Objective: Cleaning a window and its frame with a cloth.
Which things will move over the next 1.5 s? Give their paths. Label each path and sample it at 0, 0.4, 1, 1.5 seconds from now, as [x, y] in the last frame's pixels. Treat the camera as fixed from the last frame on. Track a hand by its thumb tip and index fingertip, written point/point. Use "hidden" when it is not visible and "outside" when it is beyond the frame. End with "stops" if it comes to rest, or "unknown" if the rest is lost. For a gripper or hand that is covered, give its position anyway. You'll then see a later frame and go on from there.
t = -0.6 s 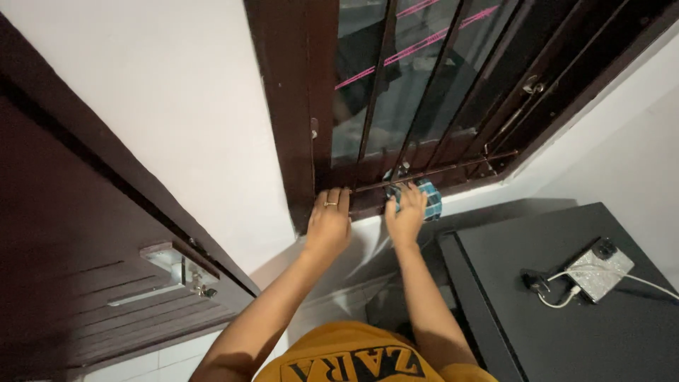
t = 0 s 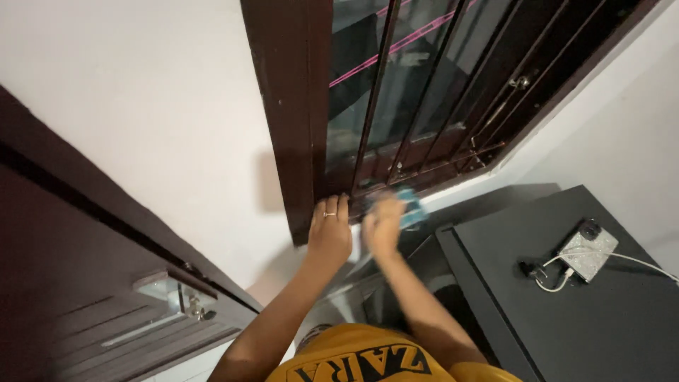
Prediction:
blue checkered cloth: [406, 208] [397, 207] [376, 218] [393, 185]
right hand: [375, 211]/[377, 198] [356, 203]/[361, 196] [357, 233]/[358, 213] [412, 184]/[421, 171]

